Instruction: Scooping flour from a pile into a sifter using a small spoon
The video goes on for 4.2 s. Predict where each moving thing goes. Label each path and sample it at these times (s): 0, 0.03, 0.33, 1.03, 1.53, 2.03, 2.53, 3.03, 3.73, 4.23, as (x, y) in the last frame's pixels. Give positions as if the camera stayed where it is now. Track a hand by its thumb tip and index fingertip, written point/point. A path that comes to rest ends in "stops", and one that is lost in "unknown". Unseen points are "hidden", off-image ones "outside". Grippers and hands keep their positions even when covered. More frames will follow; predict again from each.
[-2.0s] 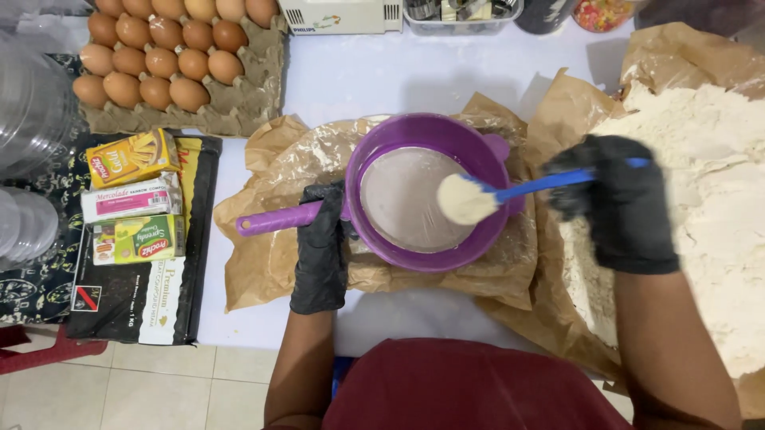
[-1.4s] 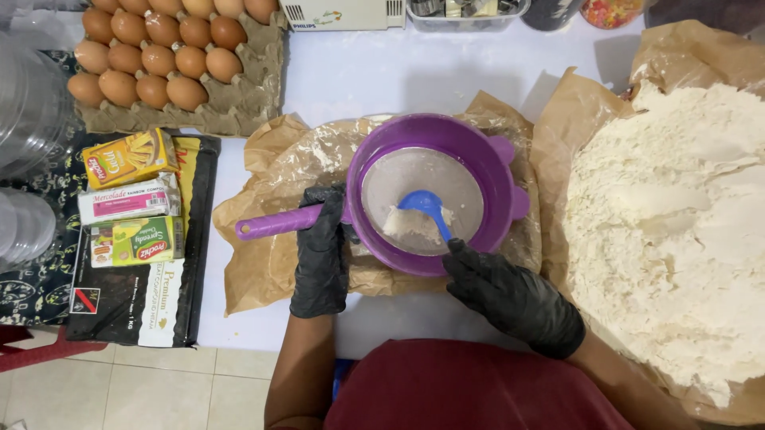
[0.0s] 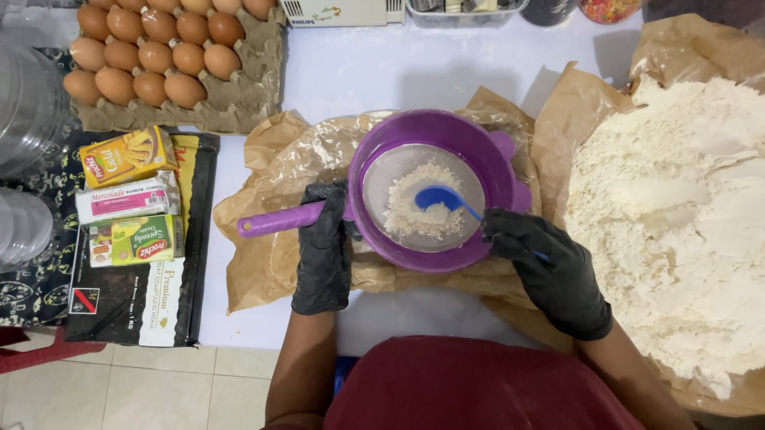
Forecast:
blue plastic spoon: (461, 204) (458, 205) (456, 185) (461, 191) (464, 185) (453, 182) (452, 195) (441, 194) (440, 220) (439, 211)
right hand: (493, 239)/(481, 231) (491, 240)/(478, 231) (496, 204)/(492, 187) (499, 164)/(499, 157) (507, 167)/(504, 159) (482, 227)/(468, 201) (479, 198)/(475, 190) (478, 211)/(483, 185) (450, 235)/(449, 219) (448, 240)/(441, 218)

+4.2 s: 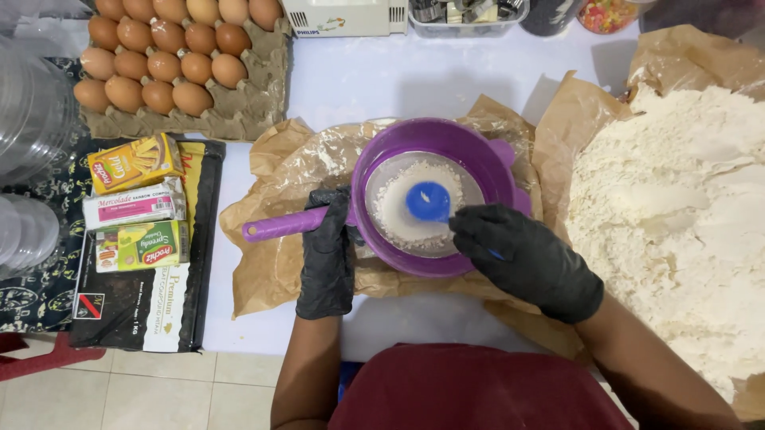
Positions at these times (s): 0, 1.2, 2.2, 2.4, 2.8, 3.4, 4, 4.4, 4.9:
blue plastic spoon: (443, 216) (424, 233) (461, 213) (447, 230) (473, 216) (468, 224) (462, 221) (473, 210) (464, 197)
right hand: (453, 245)/(446, 224) (446, 272)/(435, 247) (490, 251)/(478, 225) (466, 262)/(459, 237) (478, 256)/(472, 230) (468, 258)/(456, 237) (470, 246)/(471, 221) (491, 231)/(484, 218) (490, 207)/(485, 194)

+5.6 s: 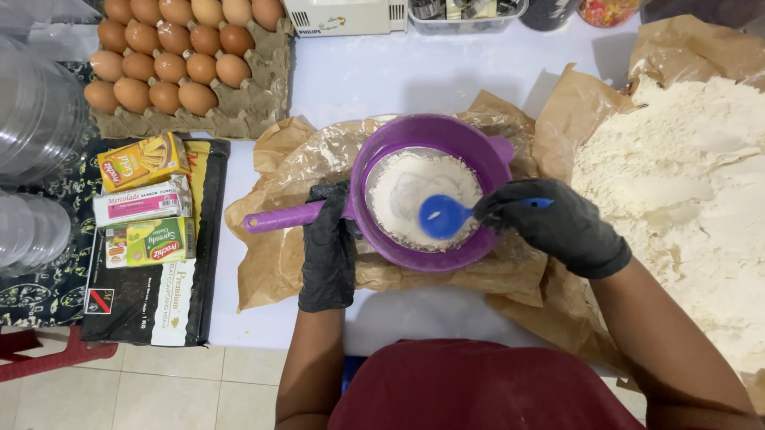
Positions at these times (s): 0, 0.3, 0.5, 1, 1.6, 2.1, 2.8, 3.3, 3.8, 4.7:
blue plastic spoon: (466, 213) (453, 200) (471, 200) (469, 188) (447, 200) (441, 205) (430, 219) (433, 206) (443, 189) (433, 192)
right hand: (490, 211)/(479, 200) (470, 212)/(465, 196) (489, 208)/(480, 192) (491, 238)/(472, 204) (474, 254)/(455, 225) (473, 263)/(451, 235) (461, 265)/(444, 244) (460, 243)/(447, 213) (463, 239)/(451, 196) (442, 218)/(436, 189)

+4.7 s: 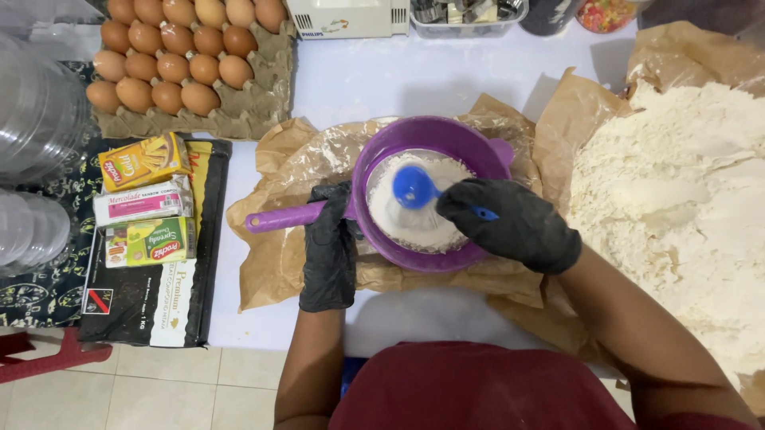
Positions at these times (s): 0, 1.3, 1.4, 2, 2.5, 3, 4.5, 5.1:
blue plastic spoon: (434, 192) (480, 230) (465, 242) (442, 186) (450, 245) (428, 240) (455, 213) (468, 198)
right hand: (443, 218)/(437, 189) (495, 238)/(489, 230) (482, 251)/(476, 243) (451, 194)/(455, 198) (460, 247)/(465, 259) (439, 248)/(438, 248) (476, 220)/(468, 204) (489, 200)/(483, 186)

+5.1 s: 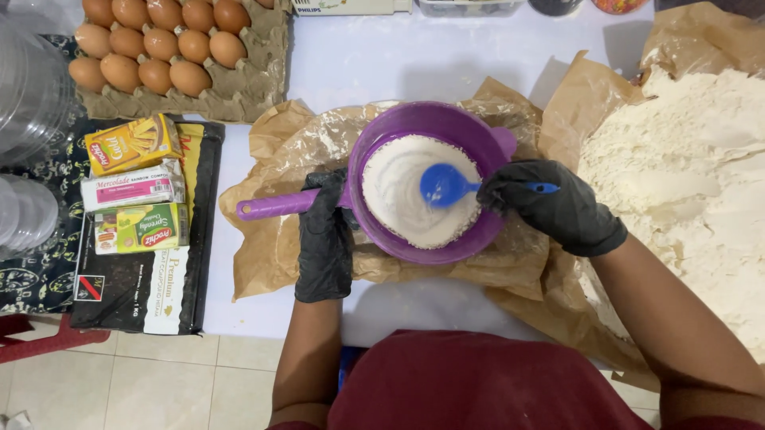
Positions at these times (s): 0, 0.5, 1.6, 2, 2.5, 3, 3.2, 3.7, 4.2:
blue plastic spoon: (469, 188) (465, 187) (445, 165) (423, 200) (428, 207) (447, 213) (462, 181) (464, 179) (453, 177)
right hand: (491, 190)/(485, 175) (471, 199)/(463, 174) (468, 243)/(445, 204) (457, 256)/(432, 216) (456, 218)/(450, 190) (456, 192)/(448, 176) (460, 188)/(455, 169) (468, 196)/(459, 182) (453, 194)/(446, 175)

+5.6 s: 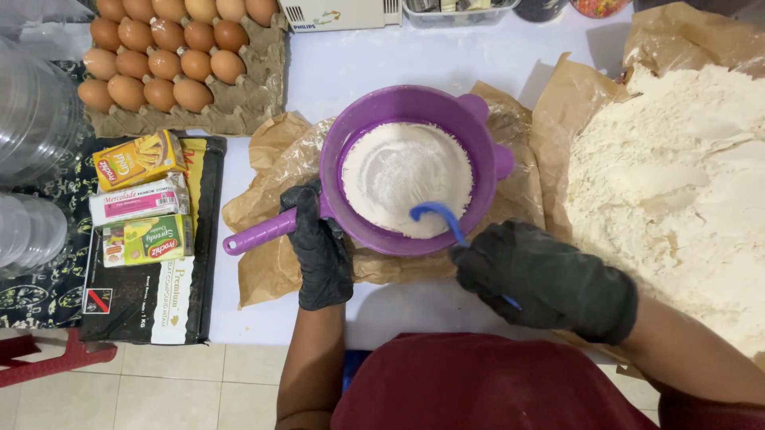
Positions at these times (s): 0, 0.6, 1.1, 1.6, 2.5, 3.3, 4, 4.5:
blue plastic spoon: (447, 215) (392, 177) (414, 160) (439, 228) (457, 216) (387, 223) (458, 175) (422, 157)
purple sifter with handle: (408, 171) (424, 188) (425, 188) (418, 185) (418, 188) stops
left hand: (308, 190)/(306, 200) (322, 194)/(318, 202) (324, 195)/(322, 201) (318, 195)/(319, 202) (316, 196)/(314, 202) stops
right hand: (469, 291)/(456, 260) (424, 243)/(403, 213) (431, 171)/(420, 162) (458, 244)/(439, 217) (459, 206)/(453, 187) (416, 271)/(401, 254) (418, 270)/(409, 251) (433, 215)/(425, 197)

